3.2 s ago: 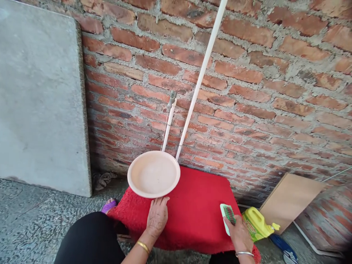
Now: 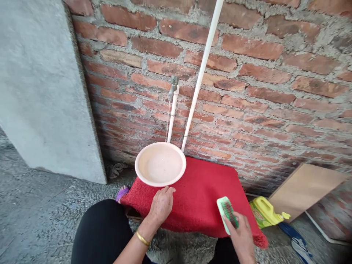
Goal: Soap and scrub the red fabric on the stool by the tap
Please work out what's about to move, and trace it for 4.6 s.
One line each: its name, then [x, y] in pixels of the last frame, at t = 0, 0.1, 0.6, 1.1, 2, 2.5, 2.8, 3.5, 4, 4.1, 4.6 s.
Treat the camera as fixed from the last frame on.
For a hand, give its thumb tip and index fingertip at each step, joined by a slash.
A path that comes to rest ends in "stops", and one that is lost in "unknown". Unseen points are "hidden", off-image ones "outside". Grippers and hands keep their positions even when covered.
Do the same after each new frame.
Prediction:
green and white scrub brush: [227, 213] [205, 206] [165, 189] [184, 181] [221, 168] [240, 185] [238, 184] [232, 180] [227, 178] [236, 185] [198, 182]
right hand: [219, 214]/[223, 210] [206, 209]/[209, 205] [175, 197]/[172, 194] [185, 183]/[187, 180] [221, 169]/[225, 168] [240, 184]/[243, 185] unknown

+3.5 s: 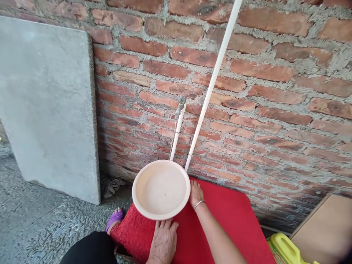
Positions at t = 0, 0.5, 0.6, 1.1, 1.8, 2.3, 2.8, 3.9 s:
green and white scrub brush: [245, 212] [240, 208] [252, 219] [205, 213] [207, 217] [269, 254] [180, 238] [248, 256]
left hand: [171, 230]/[177, 225] [170, 230]/[177, 224] [170, 229]/[177, 224] [168, 228]/[176, 222] [167, 229]/[175, 223] [168, 229]/[176, 224] [168, 231]/[173, 229] [144, 208]/[146, 202]
right hand: [191, 188]/[189, 185] [241, 209]/[244, 208] [253, 220]/[256, 219] [207, 215]/[209, 212] [208, 219]/[211, 215] [269, 253]/[275, 255] [182, 244]/[183, 236] [239, 256]/[237, 251]

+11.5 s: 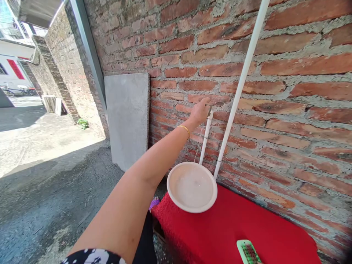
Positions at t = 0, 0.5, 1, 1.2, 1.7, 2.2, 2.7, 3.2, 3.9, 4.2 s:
pale pink plastic basin: [192, 187] [192, 187] [190, 185] [190, 185] [197, 190] [226, 205] [236, 205] stops
green and white scrub brush: hidden hidden [249, 244] [249, 244] [249, 244] [249, 244] [249, 244] [249, 244] outside [201, 233]
left hand: [207, 107]/[210, 99] [187, 142]/[185, 134] [177, 172]/[179, 170] [177, 172]/[180, 169] [182, 176]/[185, 172] [206, 183]/[207, 180] [215, 183]/[215, 180] [216, 182]/[216, 180] [191, 230]/[193, 212] [188, 233]/[189, 213]

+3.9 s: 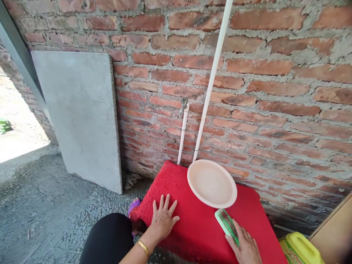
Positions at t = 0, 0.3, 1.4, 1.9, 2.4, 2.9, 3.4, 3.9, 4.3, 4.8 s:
green and white scrub brush: [227, 225] [186, 217] [230, 234] [192, 222] [224, 231] [236, 237] [197, 223] [235, 234] [208, 220] [212, 227]
left hand: [176, 218]/[176, 201] [173, 222]/[173, 203] [173, 209]/[174, 198] stops
right hand: [227, 233]/[230, 221] [190, 224]/[190, 208] [227, 236]/[232, 227] [197, 229]/[194, 210] [222, 234]/[223, 218] [234, 239]/[235, 225] [199, 231]/[199, 211] [230, 232]/[234, 226] [210, 225]/[210, 212] [214, 229]/[216, 218]

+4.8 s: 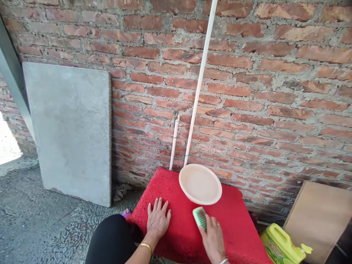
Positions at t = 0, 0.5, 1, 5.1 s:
pale pink plastic basin: [200, 184] [200, 184] [200, 184] [210, 187]
green and white scrub brush: [201, 219] [214, 219] [181, 217] [204, 222]
left hand: [166, 211]/[167, 202] [167, 210]/[167, 202] [166, 211]/[167, 202] [200, 189]/[194, 185]
right hand: [204, 225]/[205, 216] [216, 224]/[216, 216] [187, 225]/[187, 212] [224, 190]/[223, 188]

